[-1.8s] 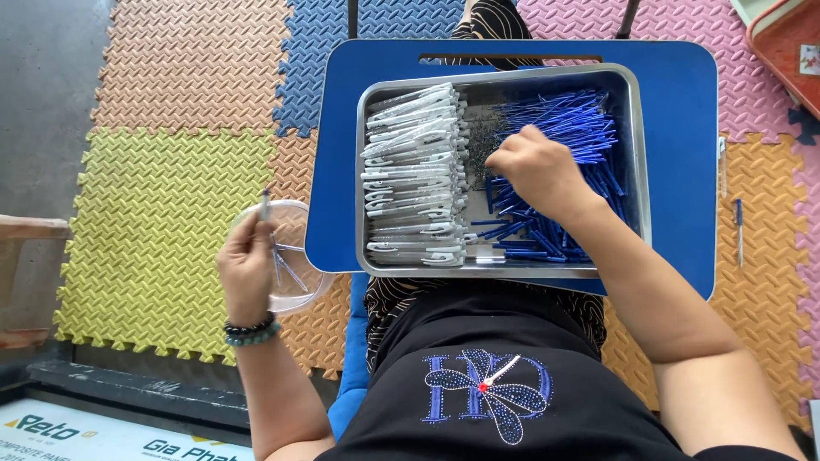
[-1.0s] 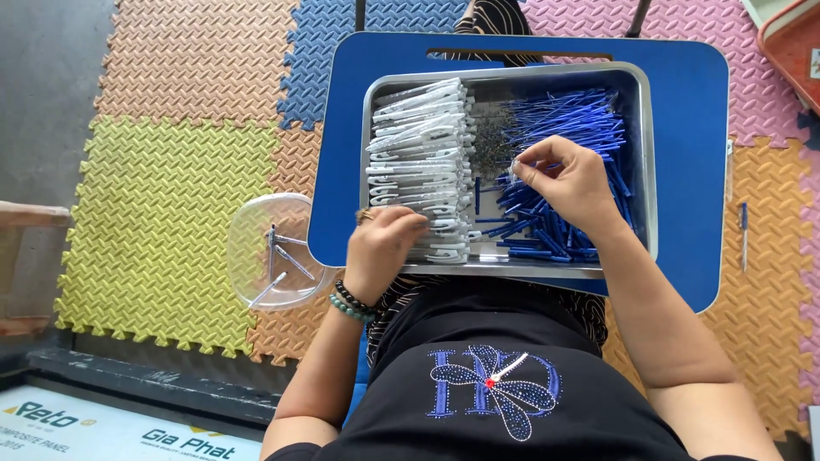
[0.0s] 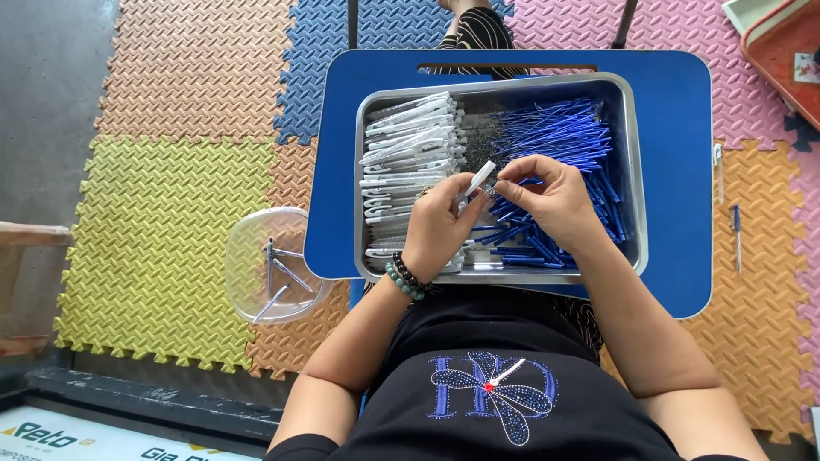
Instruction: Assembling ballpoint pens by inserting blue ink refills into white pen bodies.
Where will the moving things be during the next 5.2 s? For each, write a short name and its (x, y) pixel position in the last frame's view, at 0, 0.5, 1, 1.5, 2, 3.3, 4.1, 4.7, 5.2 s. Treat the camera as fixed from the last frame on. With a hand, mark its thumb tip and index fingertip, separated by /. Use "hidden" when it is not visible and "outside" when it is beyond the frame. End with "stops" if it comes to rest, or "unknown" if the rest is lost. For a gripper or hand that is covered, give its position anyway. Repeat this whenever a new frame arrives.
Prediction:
white pen body: (471, 188) (472, 195) (459, 144) (466, 166) (467, 161) (463, 168) (471, 192) (470, 203) (458, 215)
small metal spring: (492, 184) (485, 168) (478, 152) hidden hidden (488, 169) (501, 167) hidden hidden
steel tray of pen parts: (498, 179) (498, 179) (501, 158) (492, 163) stops
left hand: (487, 197)/(481, 179) (468, 191)/(477, 174) (456, 144)/(463, 125) (471, 165)/(471, 153) (474, 162)/(468, 154) (492, 181)/(479, 166) (472, 196)/(477, 174) (464, 207)/(477, 185) (456, 208)/(472, 184)
right hand: (495, 187)/(500, 176) (483, 184)/(489, 174) (482, 152)/(489, 148) (489, 158)/(490, 153) (488, 163)/(489, 160) (498, 166)/(496, 168) (514, 164)/(509, 158) (523, 154)/(518, 145) (526, 164)/(530, 161)

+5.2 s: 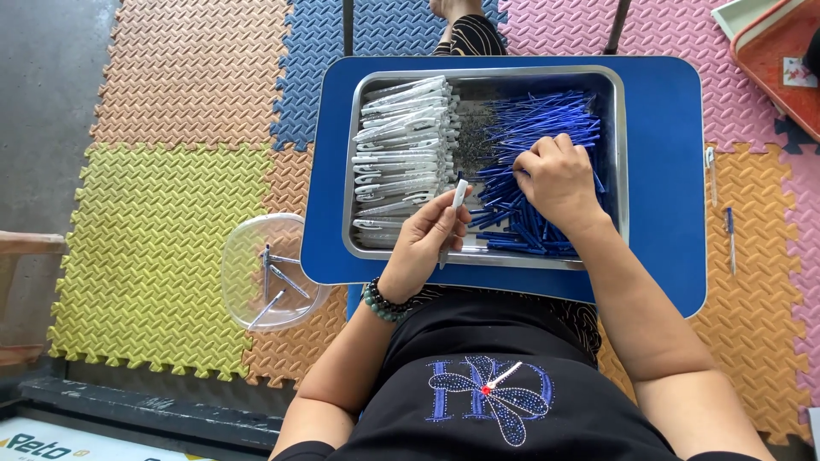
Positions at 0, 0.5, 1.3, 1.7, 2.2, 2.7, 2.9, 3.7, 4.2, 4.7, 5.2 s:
white pen body: (452, 218) (448, 219) (467, 227) (462, 232) (460, 231) (465, 236) (469, 238) (470, 241) (477, 246) (475, 243) (475, 227)
thin blue ink refill: hidden (504, 172) (469, 225) (461, 240) (463, 242) (465, 249) (467, 250) hidden hidden hidden hidden
blue pen plunger: hidden hidden hidden hidden (500, 172) (501, 182) (502, 189) (509, 187) (499, 197) (494, 199) (499, 191)
left hand: (450, 211)/(466, 187) (445, 210)/(456, 182) (461, 226)/(476, 202) (456, 223)/(463, 185) (452, 218)/(446, 169) (462, 228)/(461, 181) (466, 233)/(473, 191) (468, 235)/(482, 203) (474, 239)/(488, 210) (469, 235)/(484, 213) (464, 235)/(478, 223)
right hand: (519, 169)/(523, 166) (536, 162)/(534, 165) (513, 170)/(503, 160) (492, 202)/(494, 193) (506, 176)/(516, 164) (512, 173)/(519, 172) (501, 183)/(506, 183) (503, 185)/(516, 170) (501, 180)/(496, 167) (499, 189)/(492, 183) (504, 181)/(496, 182)

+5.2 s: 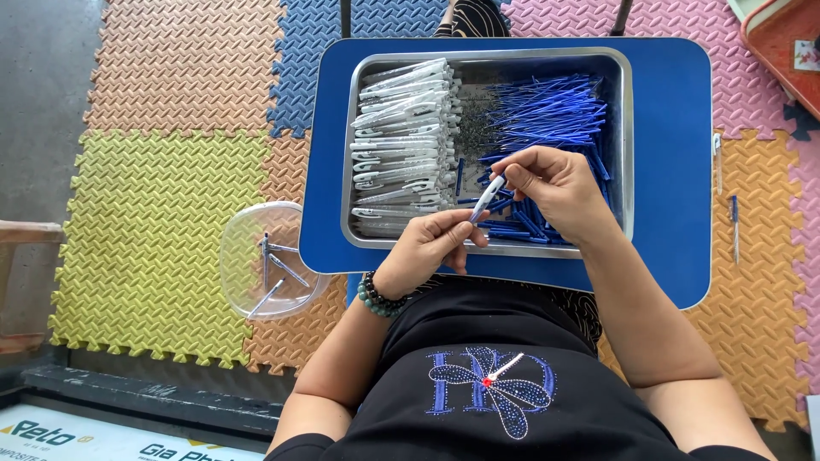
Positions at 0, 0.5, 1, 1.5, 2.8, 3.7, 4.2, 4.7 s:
white pen body: (477, 215) (476, 217) (269, 206) (283, 258) stops
white pen body: hidden hidden hidden (386, 196) (470, 214) (460, 212) (468, 216) (453, 206)
thin blue ink refill: hidden hidden hidden hidden hidden (557, 131) (483, 172) (513, 162)
left hand: (465, 223)/(480, 211) (465, 223)/(480, 213) (272, 221)/(278, 208) (357, 204)/(362, 196) (467, 229)/(469, 218) (459, 224)/(460, 213) (466, 228)/(467, 216) (453, 221)/(454, 210)
right hand: (507, 167)/(499, 167) (505, 168)/(501, 178) (535, 152)/(538, 153) (527, 170)/(531, 168) (495, 182)/(500, 173) (573, 128)/(573, 129) (515, 173)/(508, 172) (559, 156)/(553, 155)

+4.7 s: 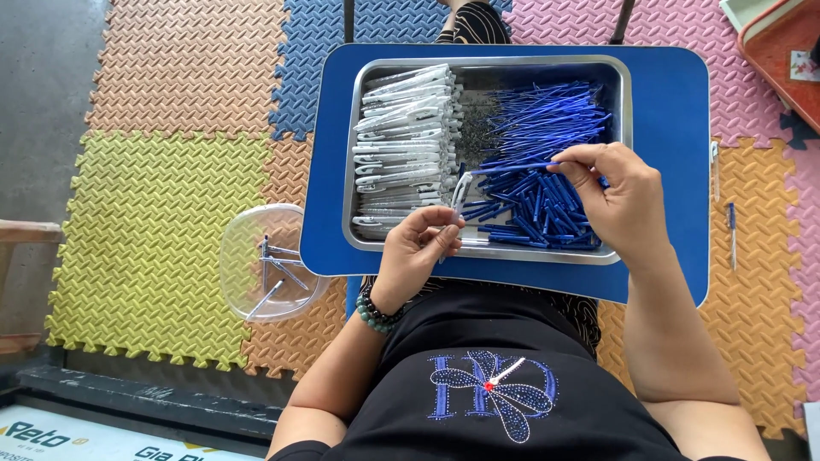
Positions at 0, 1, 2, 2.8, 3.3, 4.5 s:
white pen body: (455, 211) (464, 219) (468, 223) (471, 222) (468, 220) (474, 234)
thin blue ink refill: (515, 168) (465, 219) hidden hidden hidden hidden
blue pen plunger: hidden hidden (507, 169) (507, 183) (501, 187) hidden
left hand: (455, 226)/(455, 215) (461, 234)/(462, 218) (466, 241)/(465, 225) (464, 240)/(464, 224) (463, 237)/(462, 219) (464, 252)/(467, 235)
right hand: (560, 162)/(555, 162) (514, 173)/(509, 166) (506, 182)/(508, 135) (516, 173)/(514, 160) (509, 182)/(504, 177) (506, 202)/(499, 197)

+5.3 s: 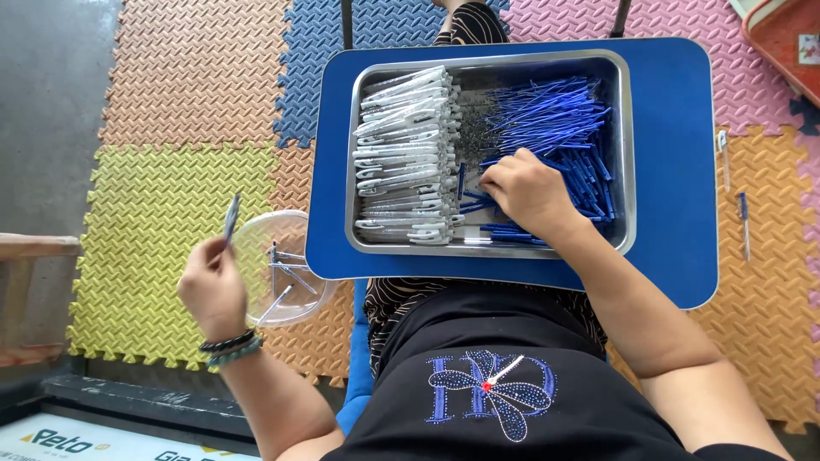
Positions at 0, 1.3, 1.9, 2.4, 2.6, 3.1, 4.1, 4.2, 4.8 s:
white pen body: hidden (395, 224) (408, 213) (466, 221) (463, 219) (445, 211) (473, 223) stops
left hand: (232, 250)/(228, 240) (367, 230)/(367, 219) (425, 218)/(417, 203) (479, 225)/(475, 206) (477, 221)/(473, 203) (456, 215)/(454, 195) (475, 225)/(478, 210) (474, 226)/(478, 210) (480, 231)/(482, 212)
right hand: (483, 184)/(487, 183) (471, 205)/(471, 192) (494, 166)/(494, 154) (478, 214)/(477, 203) (477, 219)/(477, 210) (509, 187)/(512, 182) (509, 197)/(511, 200) (506, 198)/(507, 200) (493, 214)/(473, 198)

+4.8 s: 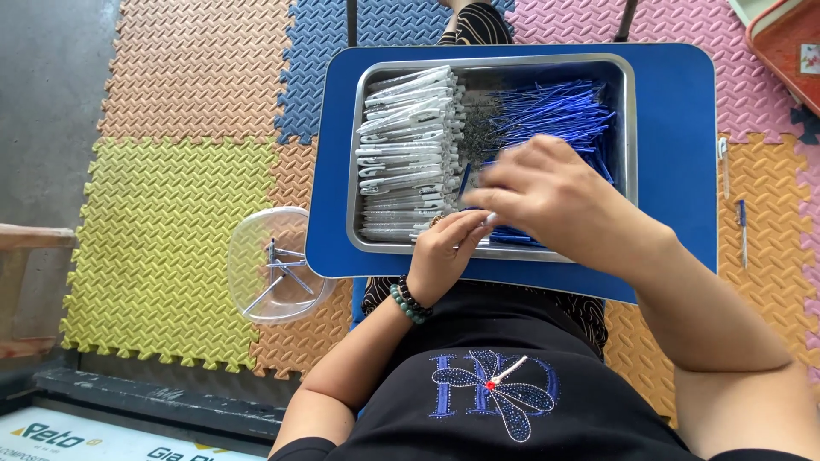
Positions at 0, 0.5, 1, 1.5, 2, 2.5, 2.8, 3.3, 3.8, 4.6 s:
white pen body: (483, 224) (481, 216) (493, 219) (489, 221) (486, 223) (487, 225) (486, 225) (485, 218) (486, 222) (414, 203)
blue pen plunger: hidden hidden (536, 189) (534, 175) (524, 181) (520, 190) (513, 195) (518, 187) hidden hidden
left hand: (484, 230)/(487, 212) (482, 223)/(482, 206) (494, 225)/(496, 205) (493, 230)/(495, 205) (487, 234)/(492, 209) (486, 237)/(489, 213) (483, 235)/(488, 212) (471, 234)/(476, 220) (469, 236)/(475, 224) (398, 221)/(408, 206)
right hand: (499, 213)/(479, 196) (542, 189)/(550, 176) (535, 169)/(530, 168) (551, 162)/(544, 151) (536, 175)/(532, 160) (535, 180)/(525, 171) (523, 188)/(516, 184) (529, 178)/(522, 181) (523, 188)/(512, 193) (506, 178)/(498, 182)

